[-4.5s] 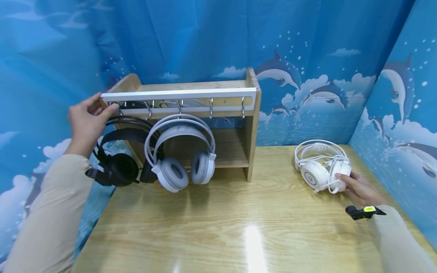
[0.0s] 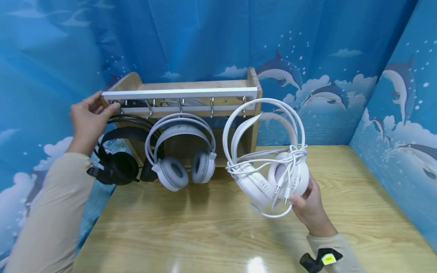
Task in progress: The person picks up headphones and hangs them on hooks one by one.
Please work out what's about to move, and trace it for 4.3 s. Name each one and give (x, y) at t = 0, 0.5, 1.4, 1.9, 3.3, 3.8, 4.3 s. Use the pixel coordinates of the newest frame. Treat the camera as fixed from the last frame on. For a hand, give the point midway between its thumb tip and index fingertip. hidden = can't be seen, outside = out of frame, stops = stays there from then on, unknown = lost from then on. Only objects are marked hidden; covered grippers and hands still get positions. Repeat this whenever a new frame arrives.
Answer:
white headphones with wrapped cable: (266, 157) (251, 162) (242, 161) (241, 157) (241, 153) stops
right hand: (290, 179) (274, 181) (263, 179) (261, 177) (262, 168) (261, 170) (272, 171)

